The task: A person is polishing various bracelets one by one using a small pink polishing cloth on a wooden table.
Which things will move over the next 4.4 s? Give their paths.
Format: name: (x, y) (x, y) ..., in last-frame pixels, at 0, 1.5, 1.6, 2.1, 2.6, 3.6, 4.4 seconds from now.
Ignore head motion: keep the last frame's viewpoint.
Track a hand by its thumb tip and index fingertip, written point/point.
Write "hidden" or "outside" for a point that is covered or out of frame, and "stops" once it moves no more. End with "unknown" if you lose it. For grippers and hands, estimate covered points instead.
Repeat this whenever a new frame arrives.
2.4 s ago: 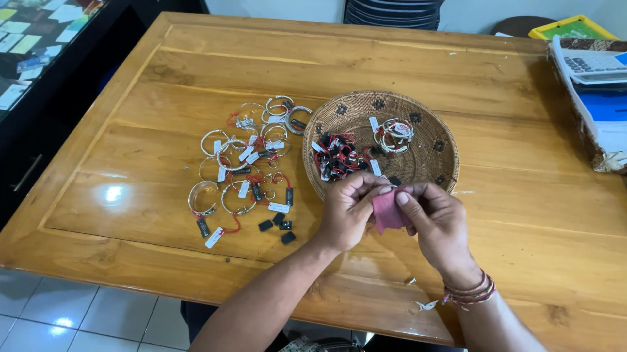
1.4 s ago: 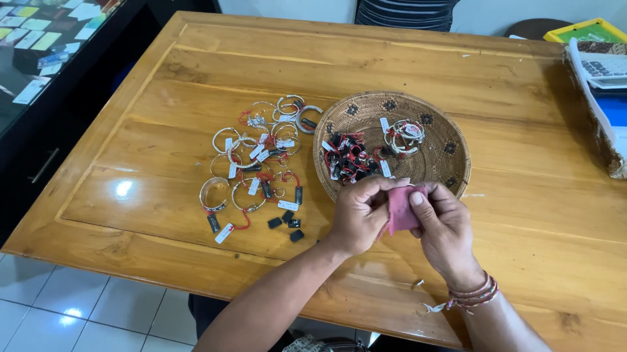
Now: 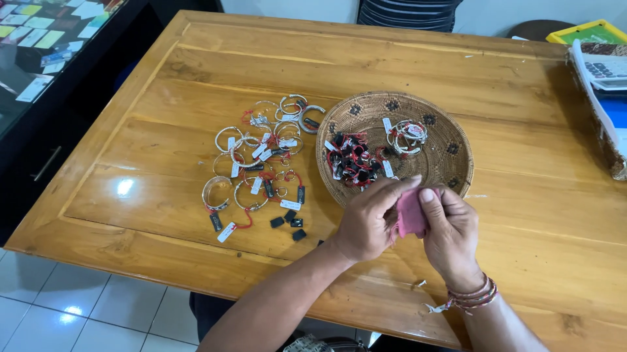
pink polishing cloth: (409, 212) (413, 204) (413, 205) (410, 211) (410, 210) (414, 207) (424, 203)
left hand: (414, 205)/(418, 187) (409, 196)/(415, 202) (420, 202)/(422, 206) (407, 198)/(413, 189) (413, 201)/(419, 193) (409, 198)/(414, 194) (411, 203)/(413, 191)
right hand: (426, 191)/(421, 213) (419, 192)/(414, 196) (420, 193)/(414, 198) (414, 192)/(407, 194) (421, 195)/(410, 200) (426, 194)/(411, 204) (441, 187)/(422, 201)

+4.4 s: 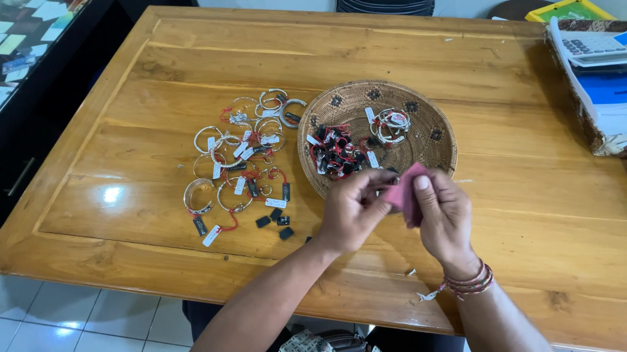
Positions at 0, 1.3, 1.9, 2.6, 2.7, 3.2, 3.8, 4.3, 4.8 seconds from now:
pink polishing cloth: (408, 194) (401, 199) (410, 194) (409, 190) (410, 191) (415, 193) (417, 194) (391, 210) (383, 212)
left hand: (395, 194)/(396, 182) (392, 188)/(391, 212) (397, 202)/(397, 214) (406, 207)/(399, 213) (405, 208)/(397, 215) (397, 203)/(394, 205) (396, 196)/(400, 186) (392, 191)/(394, 189) (403, 197)/(402, 195)
right hand: (423, 176)/(405, 192) (400, 187)/(391, 194) (413, 180)/(397, 194) (405, 183)/(398, 205) (405, 181)/(397, 204) (407, 184)/(400, 193) (436, 180)/(428, 175) (397, 200)/(396, 180) (390, 204)/(392, 185)

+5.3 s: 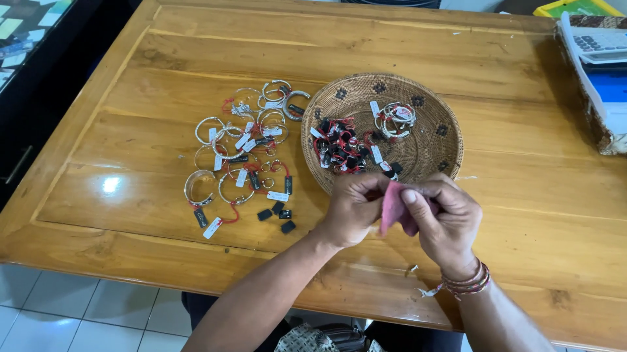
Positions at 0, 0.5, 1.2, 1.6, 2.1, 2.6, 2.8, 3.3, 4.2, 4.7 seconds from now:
pink polishing cloth: (395, 208) (391, 206) (394, 211) (395, 211) (394, 213) (397, 215) (391, 217) (403, 221) (396, 209) (399, 202)
left hand: (418, 200)/(413, 206) (405, 186)/(400, 195) (406, 202)/(392, 215) (402, 202)/(400, 208) (400, 196)/(404, 194) (408, 213)/(406, 212) (406, 198)/(405, 205) (407, 200)/(406, 205) (403, 191)/(404, 193) (401, 186)/(403, 183)
right hand: (409, 193)/(404, 189) (399, 195)/(402, 176) (410, 185)/(408, 187) (409, 183)/(406, 191) (404, 195)/(401, 188) (419, 189)/(417, 197) (402, 198)/(402, 193) (412, 188)/(407, 193) (412, 183)/(408, 193) (417, 176)/(411, 198)

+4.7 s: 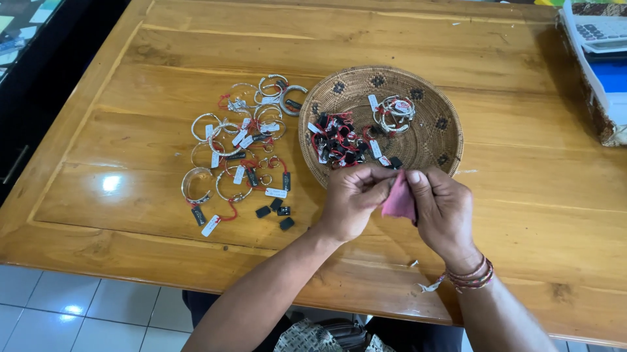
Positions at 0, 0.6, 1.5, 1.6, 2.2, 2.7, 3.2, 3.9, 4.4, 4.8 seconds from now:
pink polishing cloth: (399, 198) (398, 206) (402, 199) (397, 199) (403, 216) (417, 204) (427, 203) (402, 210) (409, 217) (416, 212)
small silver ring with tag: hidden (400, 176) (398, 176) (397, 175) (395, 194) (406, 185) (407, 194) (398, 183) (407, 182) (405, 181)
left hand: (400, 181)/(403, 178) (394, 178)/(396, 169) (400, 183)/(400, 178) (391, 179)/(393, 175) (393, 195)/(398, 199) (402, 194)/(406, 194) (409, 199)/(412, 182) (397, 183)/(397, 176) (400, 186)/(402, 182) (400, 184)/(401, 188)
right hand: (416, 171)/(410, 193) (409, 178)/(413, 160) (408, 173)/(405, 176) (391, 187)/(401, 173) (405, 188)/(401, 189) (419, 173)/(406, 181) (414, 180)/(408, 193) (405, 179)/(396, 208) (399, 185)/(398, 193) (416, 182)/(406, 185)

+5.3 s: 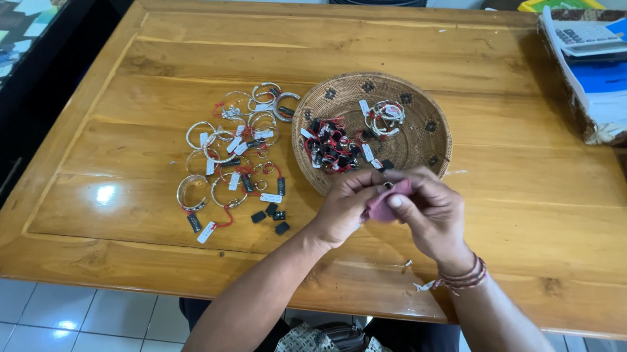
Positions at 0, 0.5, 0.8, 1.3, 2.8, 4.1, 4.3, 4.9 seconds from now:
pink polishing cloth: (388, 201) (392, 203) (382, 208) (394, 205) (404, 195) (393, 205) (404, 204) (399, 210)
left hand: (385, 189)/(388, 195) (393, 194)/(396, 202) (383, 184)/(390, 194) (388, 191)/(387, 201) (396, 193)/(396, 209) (385, 188)/(389, 203) (407, 200)/(408, 212) (393, 195)/(395, 203)
right hand: (391, 194)/(392, 189) (401, 193)/(398, 195) (391, 192)/(387, 183) (398, 183)/(396, 188) (405, 185)/(399, 201) (403, 189)/(393, 199) (411, 184)/(400, 200) (403, 194)/(394, 202)

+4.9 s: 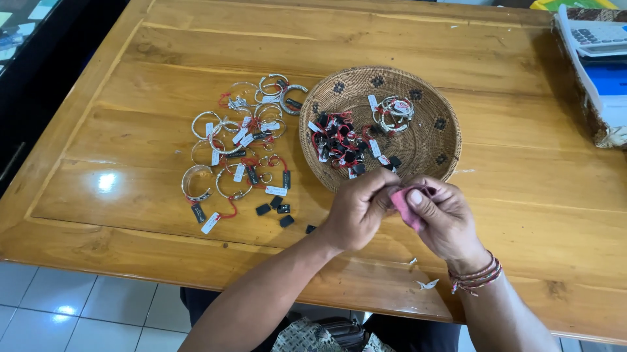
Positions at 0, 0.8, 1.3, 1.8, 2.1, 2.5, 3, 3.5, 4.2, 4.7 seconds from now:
pink polishing cloth: (406, 205) (406, 204) (405, 200) (410, 203) (419, 205) (426, 187) (426, 181) (418, 188) (413, 195) (418, 171)
left hand: (401, 190)/(403, 199) (396, 189)/(400, 200) (400, 191)/(406, 206) (397, 187)/(403, 207) (410, 195)/(410, 207) (393, 179)/(396, 188) (395, 181)/(398, 184) (390, 167)/(401, 164) (407, 186)/(411, 181) (418, 155)/(418, 155)
right hand: (410, 190)/(401, 198) (411, 185)/(400, 196) (406, 184)/(396, 203) (412, 185)/(402, 210) (414, 180)/(407, 211) (444, 158)/(425, 183) (402, 185)/(405, 188) (413, 187)/(401, 175) (412, 185)/(404, 190) (425, 151)/(413, 162)

